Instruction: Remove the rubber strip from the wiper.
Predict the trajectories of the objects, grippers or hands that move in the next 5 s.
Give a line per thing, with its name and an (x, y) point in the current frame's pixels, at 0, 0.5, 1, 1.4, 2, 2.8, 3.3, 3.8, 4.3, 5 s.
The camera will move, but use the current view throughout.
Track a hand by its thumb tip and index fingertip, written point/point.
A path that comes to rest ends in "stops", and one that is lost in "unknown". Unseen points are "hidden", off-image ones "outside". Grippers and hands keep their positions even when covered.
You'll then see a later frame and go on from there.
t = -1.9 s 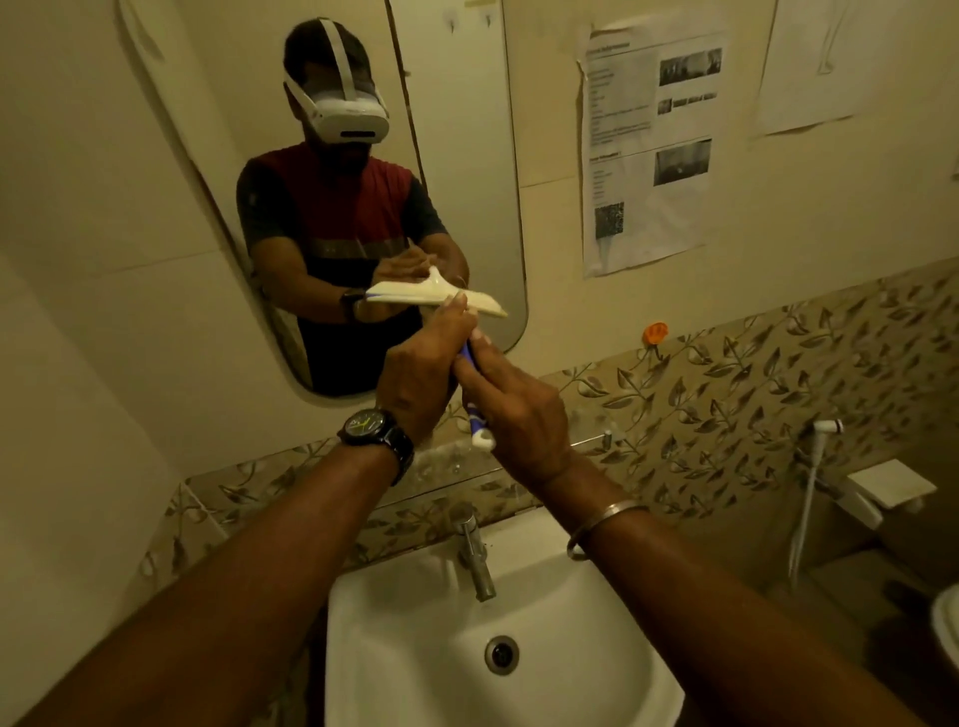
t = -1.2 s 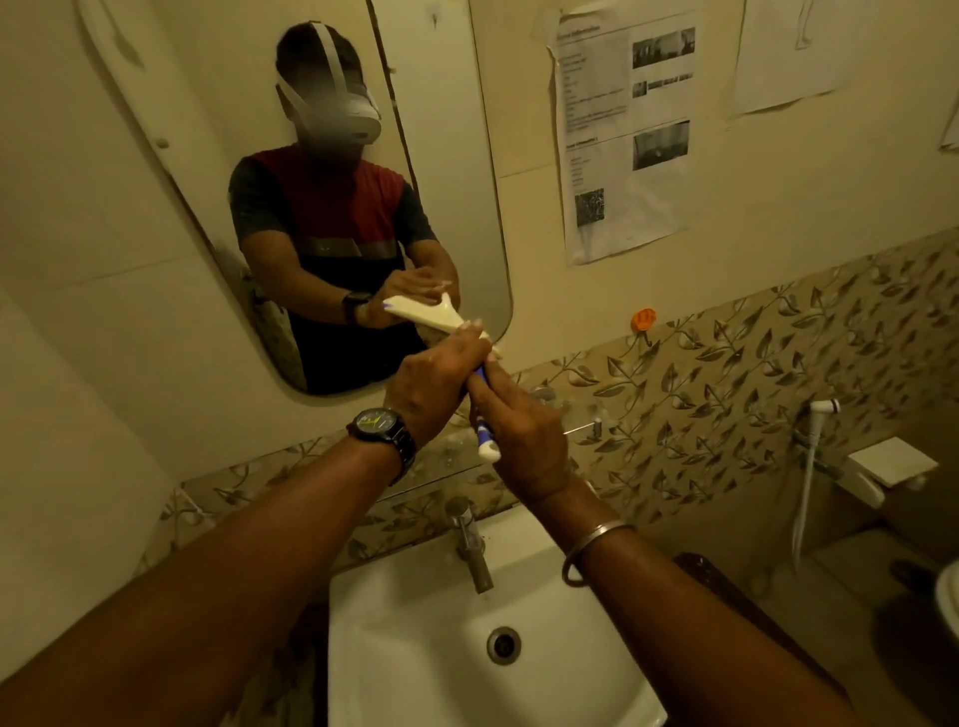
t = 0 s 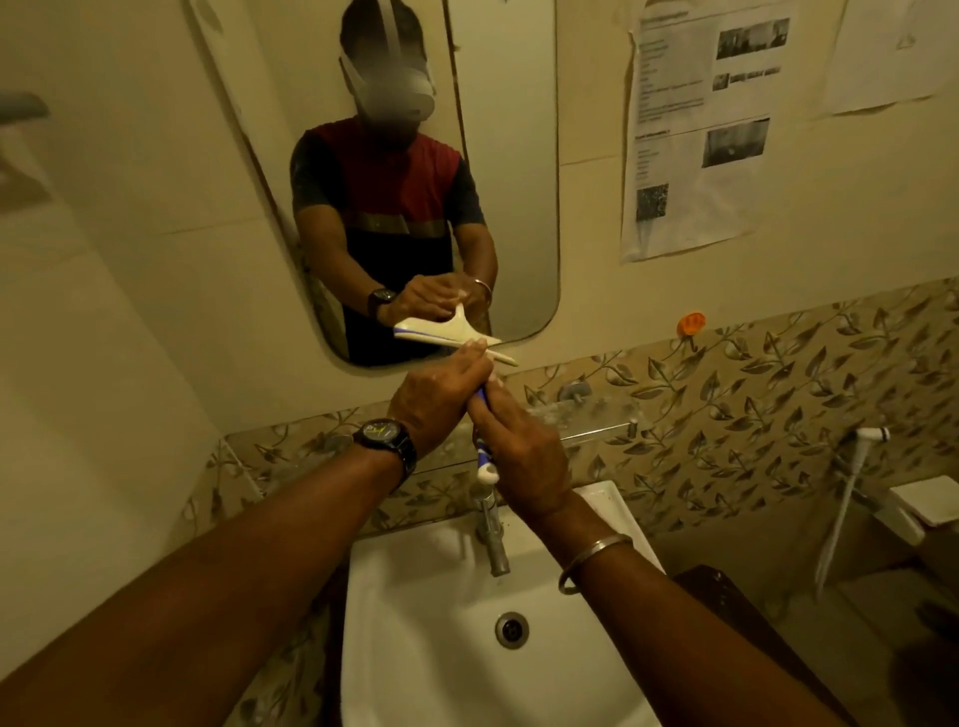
white and blue squeegee wiper: (474, 364) (458, 355) (406, 349) (444, 363) (483, 355) (533, 319) (489, 360) (372, 358) (418, 361) (538, 346)
left hand: (478, 383)/(485, 361) (456, 374)/(461, 345) (405, 364)/(394, 338) (448, 380)/(440, 351) (484, 375)/(486, 350) (533, 334)/(536, 311) (489, 374)/(491, 350) (373, 377)/(349, 347) (420, 374)/(398, 350) (538, 368)/(527, 333)
right hand: (484, 423)/(476, 388) (467, 418)/(457, 385) (426, 416)/(404, 391) (471, 430)/(447, 407) (502, 421)/(486, 391) (545, 382)/(540, 350) (510, 424)/(492, 394) (409, 421)/(385, 406) (472, 425)/(445, 415) (574, 426)/(548, 406)

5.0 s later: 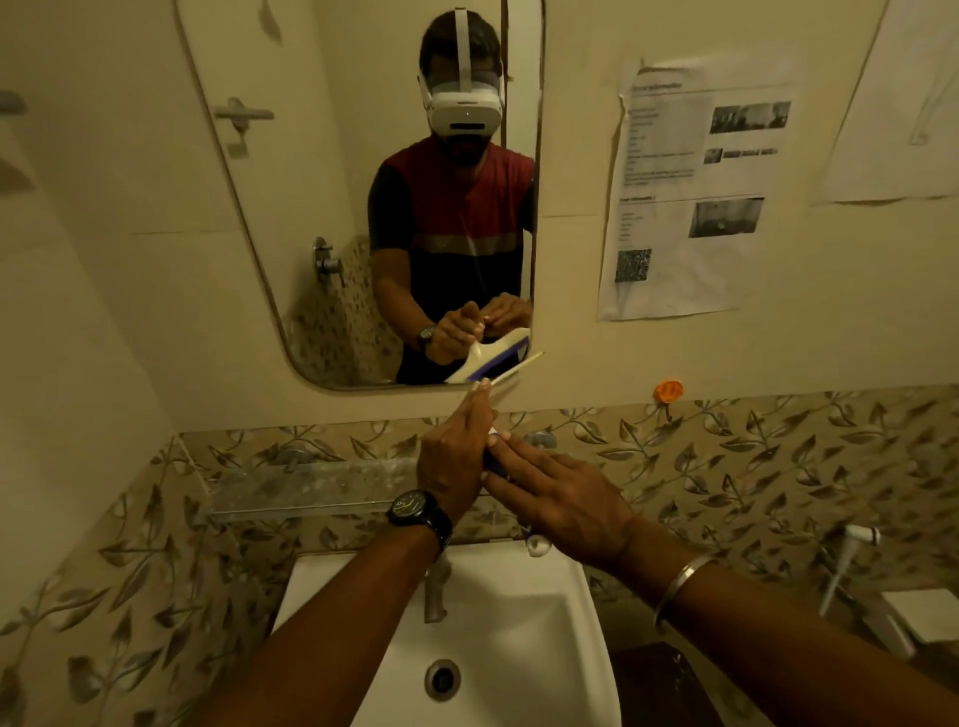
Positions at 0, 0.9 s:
white and blue squeegee wiper: (489, 397) (380, 317)
left hand: (490, 418)/(482, 381) (400, 348)/(380, 310)
right hand: (508, 488)/(485, 462) (410, 398)/(388, 382)

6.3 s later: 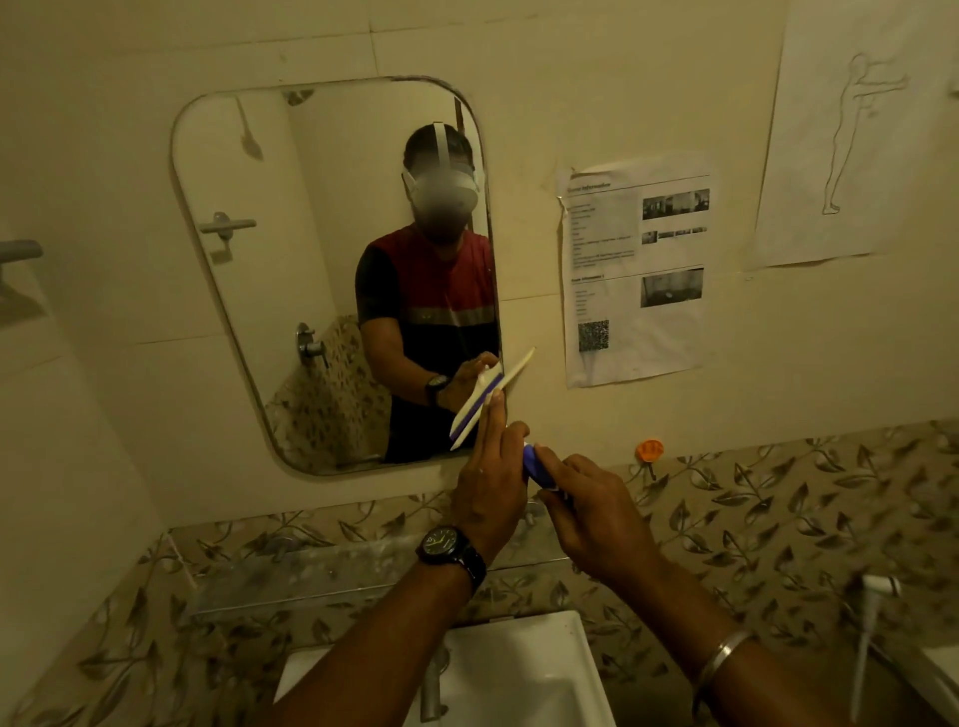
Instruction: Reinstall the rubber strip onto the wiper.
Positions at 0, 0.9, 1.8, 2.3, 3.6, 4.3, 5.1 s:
white and blue squeegee wiper: (503, 411) (475, 373) (504, 480) (448, 383) (402, 334) (330, 403) (302, 491)
left hand: (519, 449)/(521, 431) (491, 409)/(490, 378) (503, 513)/(515, 477) (435, 422)/(439, 403) (393, 362)/(401, 362) (321, 439)/(326, 422) (303, 533)/(311, 520)
right hand: (545, 495)/(540, 441) (510, 452)/(512, 398) (514, 567)/(528, 514) (448, 477)/(477, 430) (350, 414)/(399, 369) (282, 487)/(321, 437) (269, 586)/(306, 526)

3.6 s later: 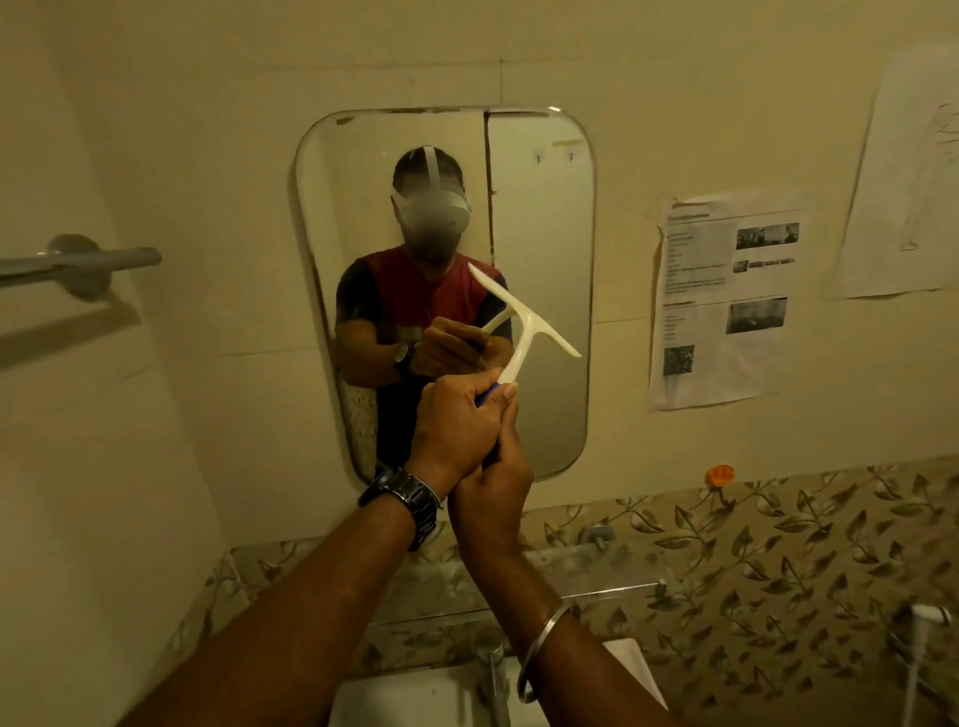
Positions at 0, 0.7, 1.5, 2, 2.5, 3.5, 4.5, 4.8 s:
white and blue squeegee wiper: (518, 352) (436, 420) (395, 510) (372, 515) (344, 327) (461, 416) (547, 534) (507, 449)
left hand: (510, 380)/(512, 380) (428, 457)/(428, 439) (396, 554)/(401, 541) (376, 558)/(390, 549) (361, 367)/(372, 353) (481, 454)/(482, 441) (558, 566)/(573, 561) (523, 492)/(536, 478)
right hand: (463, 432)/(515, 387) (388, 506)/(430, 455) (367, 610)/(403, 547) (359, 632)/(385, 558) (366, 424)/(383, 354) (492, 502)/(495, 442) (563, 632)/(565, 562) (522, 557)/(537, 484)

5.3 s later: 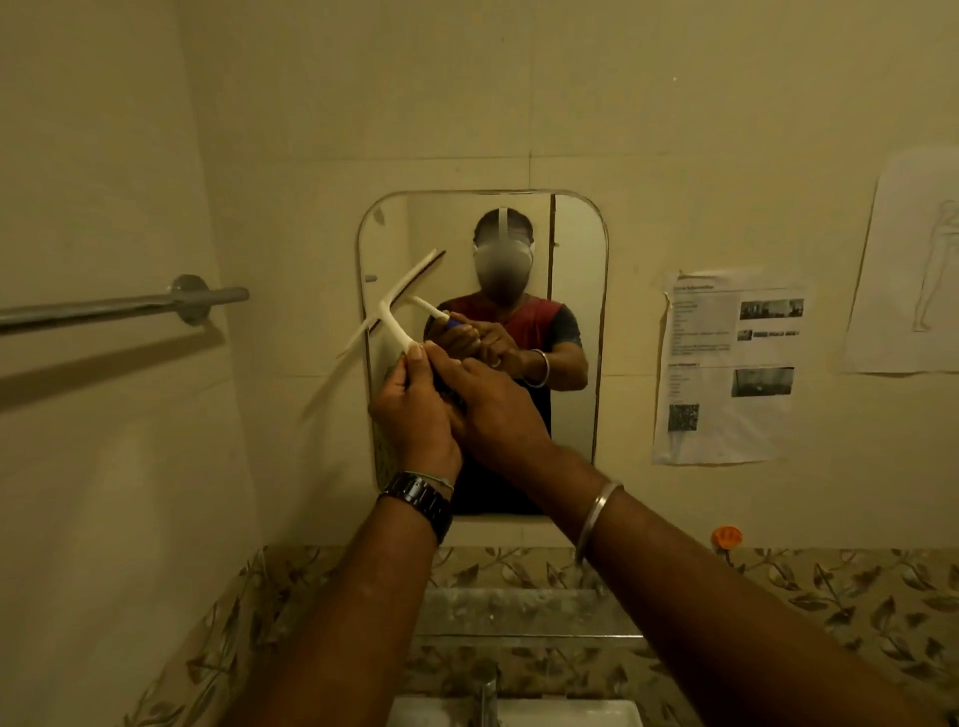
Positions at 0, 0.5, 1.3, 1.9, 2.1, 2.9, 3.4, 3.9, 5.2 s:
white and blue squeegee wiper: (396, 327) (428, 325) (552, 378) (603, 446) (560, 382) (447, 295) (551, 320) (624, 371) (388, 244)
left hand: (419, 348)/(433, 345) (452, 341)/(466, 334) (579, 399)/(593, 399) (625, 468)/(635, 467) (586, 406)/(606, 404) (472, 307)/(485, 305) (581, 335)/(588, 331) (651, 392)/(661, 389) (410, 235)/(425, 252)
right hand: (432, 389)/(431, 336) (470, 376)/(462, 332) (587, 444)/(588, 393) (635, 518)/(635, 465) (595, 456)/(596, 399) (488, 333)/(475, 297) (594, 373)/(588, 327) (661, 431)/(658, 384) (416, 254)/(411, 249)

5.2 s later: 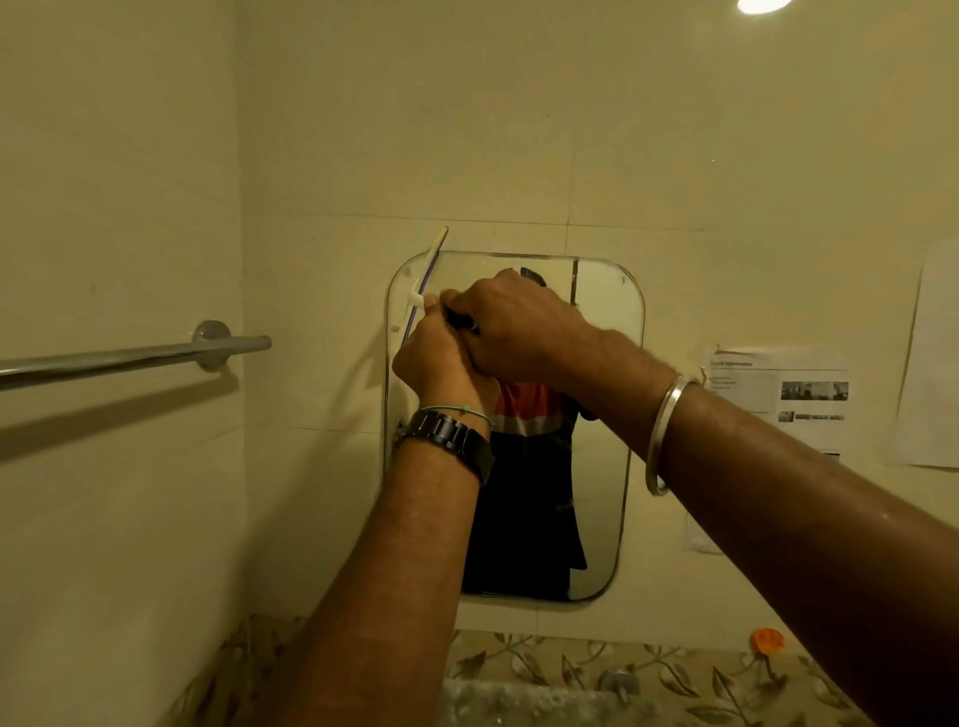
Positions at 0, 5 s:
white and blue squeegee wiper: (423, 303) (554, 411)
right hand: (452, 316)/(445, 310) (589, 452)/(575, 416)

